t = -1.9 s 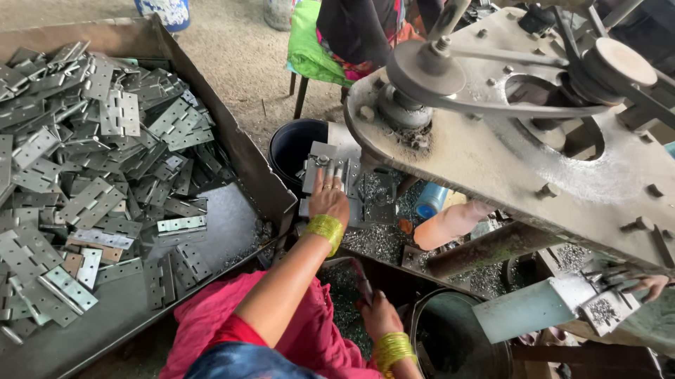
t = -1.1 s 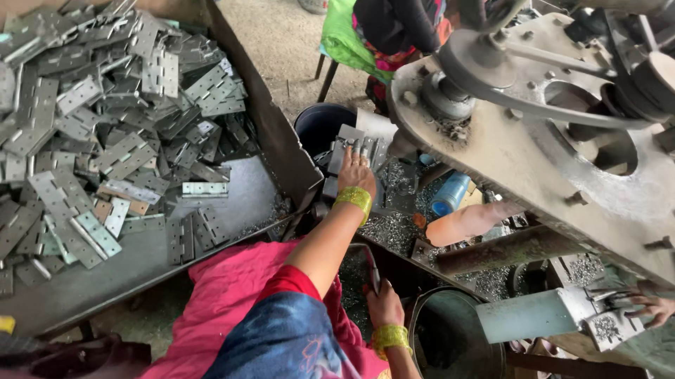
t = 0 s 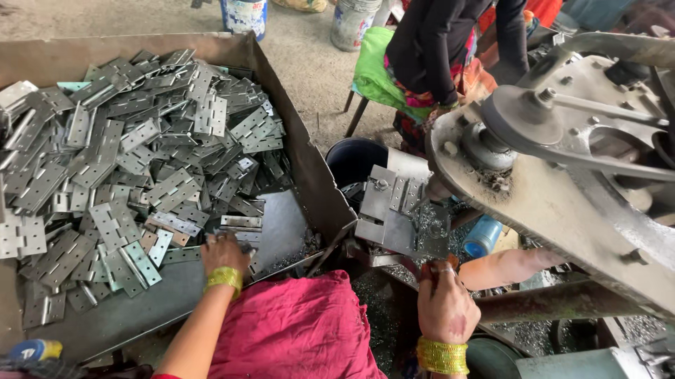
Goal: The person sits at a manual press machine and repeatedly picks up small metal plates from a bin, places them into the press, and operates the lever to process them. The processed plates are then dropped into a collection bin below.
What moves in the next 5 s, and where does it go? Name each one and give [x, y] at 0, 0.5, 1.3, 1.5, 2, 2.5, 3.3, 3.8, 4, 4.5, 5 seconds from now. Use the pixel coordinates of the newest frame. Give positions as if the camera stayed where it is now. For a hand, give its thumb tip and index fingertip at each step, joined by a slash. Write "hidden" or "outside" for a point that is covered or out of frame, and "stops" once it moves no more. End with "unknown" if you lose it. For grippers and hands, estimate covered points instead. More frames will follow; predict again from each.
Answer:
bent metal press lever: [409, 264] [411, 274] [407, 282] [403, 286] [399, 292] [395, 311] [409, 289] [422, 296] [414, 284] [407, 289] [401, 294]
steel hinge plate: [241, 248] [252, 258] [402, 231] [401, 222] [400, 210] [402, 199] [400, 212] [418, 215] [400, 223] stops
left hand: [253, 254]/[232, 237] [251, 256]/[256, 253] [392, 251]/[387, 242] [402, 241]/[391, 229] [397, 227]/[390, 218] [390, 221]/[393, 206] [394, 237]/[394, 218] [423, 236]/[420, 232] [401, 240]/[396, 228] [400, 234]/[388, 237] [390, 239]/[383, 226]
right hand: [427, 274]/[439, 267] [420, 297]/[429, 291] [401, 307]/[419, 287] [401, 318]/[417, 304] [402, 327]/[413, 329] [396, 334]/[408, 327] [420, 307]/[441, 290] [437, 289]/[442, 282] [436, 295]/[441, 286] [412, 311]/[422, 302] [400, 322]/[413, 320]

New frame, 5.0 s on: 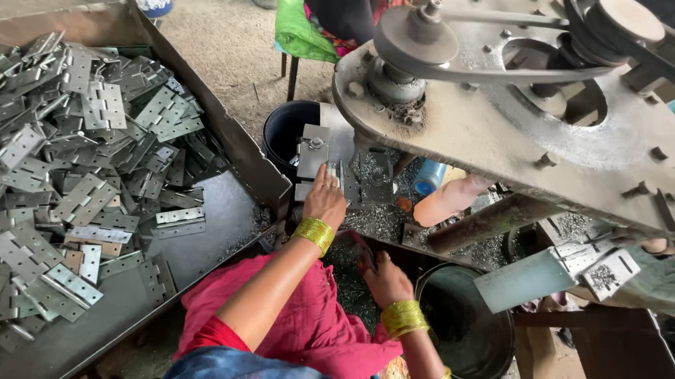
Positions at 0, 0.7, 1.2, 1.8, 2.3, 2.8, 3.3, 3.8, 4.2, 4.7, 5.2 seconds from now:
bent metal press lever: [363, 247] [363, 260] [363, 250] [360, 264] [360, 240] [357, 228] [353, 226] [356, 231] [356, 231] [360, 257] [363, 253]
steel hinge plate: [340, 177] [333, 166] [333, 155] [333, 144] [332, 138] stops
steel hinge plate: [179, 218] [179, 218] [179, 218] [179, 218] [179, 218] [199, 236] [217, 249] [340, 184] [340, 176] [337, 175] [338, 161]
left hand: [339, 198]/[330, 186] [341, 188]/[336, 180] [335, 177]/[332, 172] [341, 171]/[336, 161] [248, 225]/[257, 217] [214, 246]/[191, 229] [215, 249]/[218, 247] [332, 189]/[330, 175] [342, 198]/[336, 201] [342, 196]/[333, 189] [340, 189]/[333, 192]
right hand: [365, 274]/[379, 269] [363, 278]/[373, 270] [370, 274]/[378, 266] [363, 287]/[374, 278] [377, 264]/[386, 251] [372, 246]/[381, 232] [364, 243]/[372, 238] [365, 257]/[375, 239] [358, 260]/[369, 232] [367, 283]/[375, 275] [372, 277]/[383, 265]

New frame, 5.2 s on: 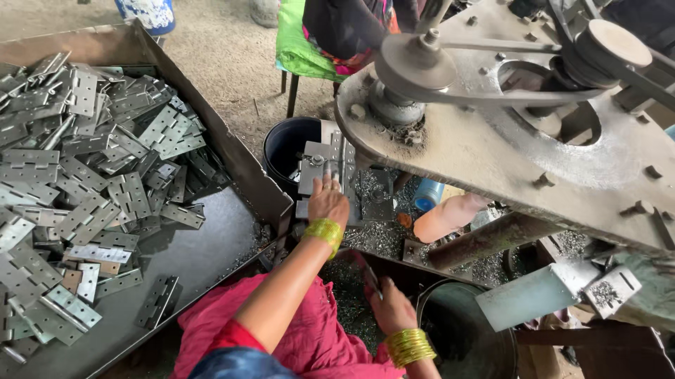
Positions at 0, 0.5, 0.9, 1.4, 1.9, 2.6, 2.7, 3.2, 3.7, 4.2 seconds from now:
bent metal press lever: [364, 268] [363, 267] [364, 270] [370, 265] [360, 251] [360, 270] [359, 281] [360, 279] [360, 278] [358, 252]
steel hinge plate: [339, 177] [339, 168] [337, 165] [366, 181] [341, 200] [341, 185] [341, 186] [335, 176] [331, 167] [337, 159]
left hand: [341, 205]/[334, 207] [337, 195]/[336, 189] [340, 200]/[335, 191] [366, 201]/[362, 198] [348, 217]/[334, 215] [338, 204]/[334, 205] [341, 197]/[338, 182] [339, 197]/[337, 188] [337, 191]/[335, 181] [154, 294]/[146, 287]
right hand: [373, 293]/[384, 281] [369, 298]/[379, 291] [371, 285]/[395, 266] [381, 255]/[393, 244] [370, 259]/[376, 252] [366, 296]/[375, 289] [358, 303]/[371, 294] [359, 305]/[370, 297] [359, 306]/[369, 298] [381, 255]/[394, 242]

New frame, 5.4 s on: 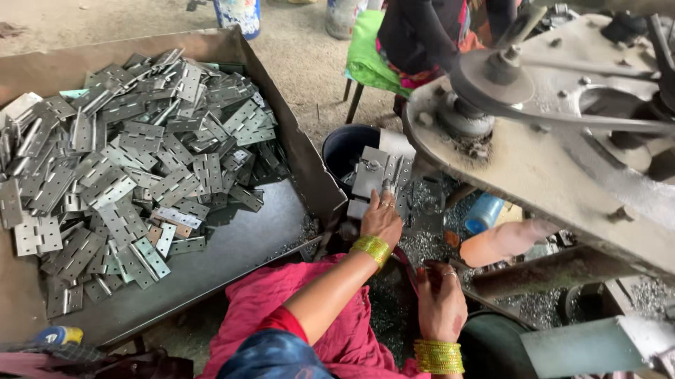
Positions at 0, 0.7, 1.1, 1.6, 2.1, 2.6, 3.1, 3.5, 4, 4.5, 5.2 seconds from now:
bent metal press lever: [406, 265] [398, 291] [401, 277] [401, 283] [396, 291] [404, 261] [420, 266] [405, 259] [401, 290] stops
steel hinge plate: [390, 200] [393, 198] [391, 192] [392, 181] [394, 173] [390, 186] [419, 196] [391, 210] [393, 201] [390, 203] [394, 192]
left hand: [395, 224]/[388, 219] [399, 221]/[386, 216] [397, 207]/[387, 192] [390, 201]/[386, 190] [393, 196]/[390, 181] [387, 224]/[385, 209] [430, 214]/[425, 212] [393, 231]/[381, 226] [385, 221]/[381, 220] stops
right hand: [423, 273]/[433, 267] [398, 316]/[411, 306] [405, 301]/[415, 301] [401, 313]/[414, 307] [396, 321]/[410, 310] [421, 272]/[445, 258] [430, 261]/[439, 255] [418, 273]/[422, 264] [398, 313]/[410, 309] [396, 311]/[404, 311] [398, 313]/[404, 310]

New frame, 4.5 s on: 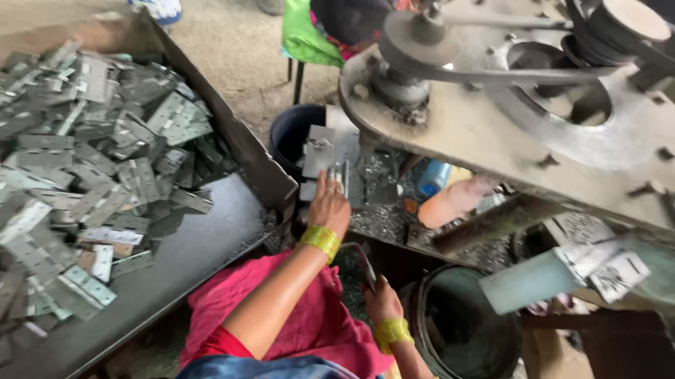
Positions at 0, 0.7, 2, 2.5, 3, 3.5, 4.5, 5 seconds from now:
bent metal press lever: [366, 263] [367, 262] [374, 243] [375, 242] [378, 247] [384, 228] [365, 226] [368, 233]
steel hinge plate: [342, 179] [343, 168] [337, 150] [339, 150] [340, 138] stops
steel hinge plate: hidden hidden hidden hidden hidden [161, 181] [213, 237] [343, 180]
left hand: [342, 199]/[336, 194] [346, 196]/[338, 199] [352, 176]/[346, 169] [353, 169]/[348, 165] [341, 191]/[343, 177] [170, 169]/[141, 171] [218, 233]/[217, 225] [349, 186]/[334, 168]
right hand: [366, 283]/[374, 281] [368, 284]/[374, 280] [379, 268]/[389, 265] [379, 265]/[391, 260] [381, 278]/[385, 271] [412, 226]/[419, 220] [377, 249]/[386, 235] [373, 258]/[384, 239]

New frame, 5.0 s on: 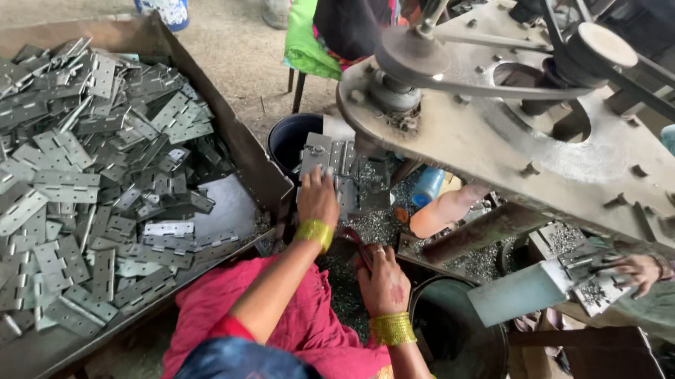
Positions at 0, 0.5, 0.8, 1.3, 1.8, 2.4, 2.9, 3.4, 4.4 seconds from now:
bent metal press lever: [358, 242] [359, 244] [359, 266] [358, 270] [358, 270] [362, 260] [360, 257] [370, 254] [355, 275]
steel hinge plate: [335, 189] [339, 184] [337, 185] [336, 185] [337, 175] [337, 162] [338, 166] [362, 177] [338, 184]
left hand: [341, 196]/[327, 177] [342, 202]/[332, 202] [349, 206]/[337, 192] [347, 205]/[336, 182] [344, 194]/[339, 176] [338, 180]/[336, 161] [344, 197]/[335, 178] [365, 194]/[360, 193] [346, 205]/[335, 204]
right hand: [362, 267]/[374, 248] [356, 270]/[374, 242] [359, 290]/[371, 285] [356, 293]/[369, 291] [358, 296]/[368, 297] [367, 286]/[376, 284] [366, 275]/[382, 250] [376, 240]/[388, 227] [355, 293]/[368, 285]

